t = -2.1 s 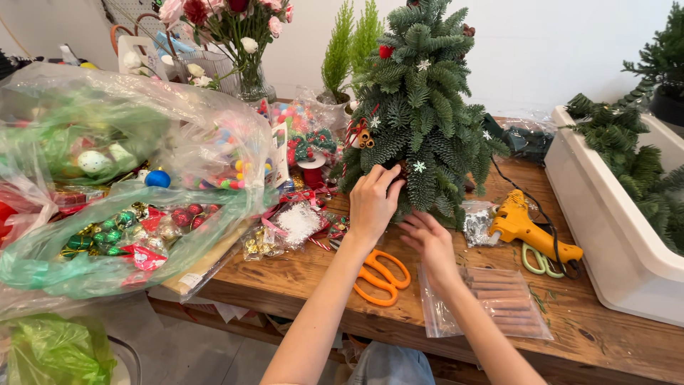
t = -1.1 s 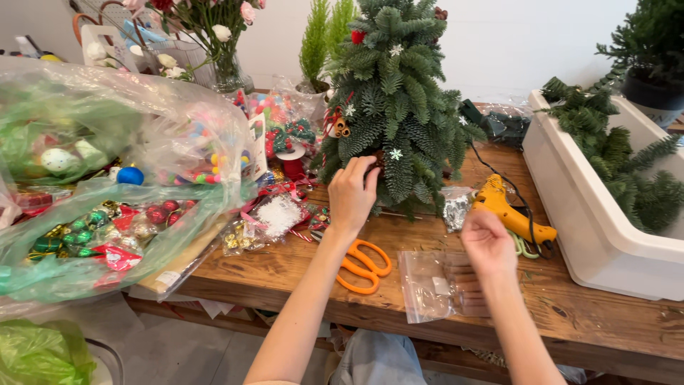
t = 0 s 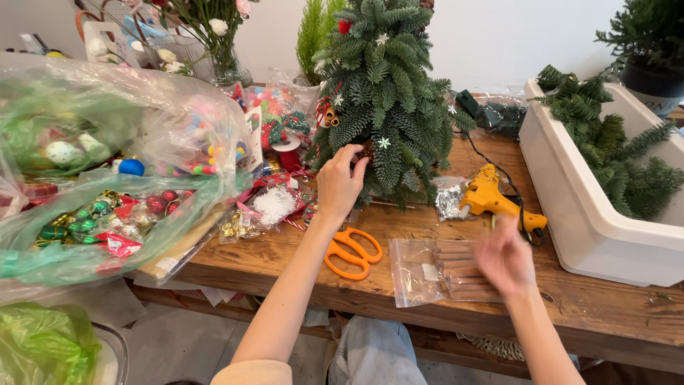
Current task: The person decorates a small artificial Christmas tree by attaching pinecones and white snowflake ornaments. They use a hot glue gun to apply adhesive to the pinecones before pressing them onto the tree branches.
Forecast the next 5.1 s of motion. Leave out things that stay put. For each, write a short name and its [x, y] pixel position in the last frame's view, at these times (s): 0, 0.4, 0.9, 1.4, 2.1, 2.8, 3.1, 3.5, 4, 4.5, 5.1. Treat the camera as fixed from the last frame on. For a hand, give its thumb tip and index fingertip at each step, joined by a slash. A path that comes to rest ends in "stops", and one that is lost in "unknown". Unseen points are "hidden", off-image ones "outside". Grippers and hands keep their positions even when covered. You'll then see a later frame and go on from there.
right hand: [511, 223]/[503, 240] [371, 337]/[375, 353] [375, 261]/[362, 264] [374, 260]/[363, 264] [386, 252]/[376, 251] stops

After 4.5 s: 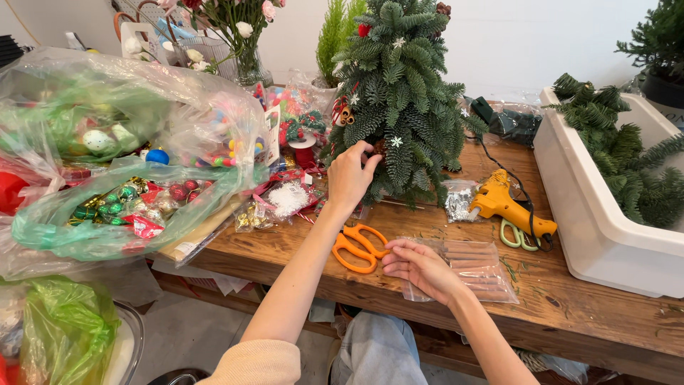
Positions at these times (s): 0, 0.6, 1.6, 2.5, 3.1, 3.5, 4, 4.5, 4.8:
left hand: [380, 157]/[373, 153] [380, 157]/[373, 152] [380, 157]/[373, 153] [380, 157]/[373, 153] [381, 158]/[373, 153] [381, 158]/[373, 153] [380, 158]/[373, 153] [398, 171]/[390, 170] [382, 164]/[381, 162]
right hand: [396, 247]/[385, 247] [396, 247]/[385, 247] [397, 248]/[386, 247] [397, 248]/[386, 247] [397, 248]/[386, 247] [397, 248]/[386, 248] [398, 249]/[387, 248] [404, 205]/[391, 205] [404, 184]/[396, 186]

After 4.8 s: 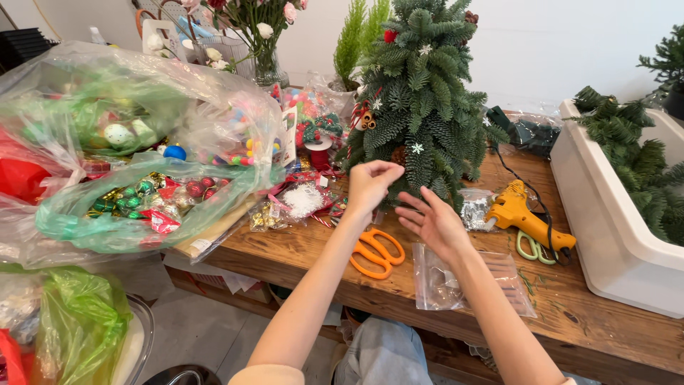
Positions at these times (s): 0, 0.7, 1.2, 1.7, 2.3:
left hand: [401, 168]/[400, 166] [366, 206]/[370, 200] [391, 174]/[384, 164] [399, 168]/[387, 158] [394, 160]/[385, 154]
right hand: [422, 189]/[414, 191] [416, 196]/[415, 179] [436, 204]/[424, 195] [526, 229]/[529, 202] [520, 235]/[532, 220]

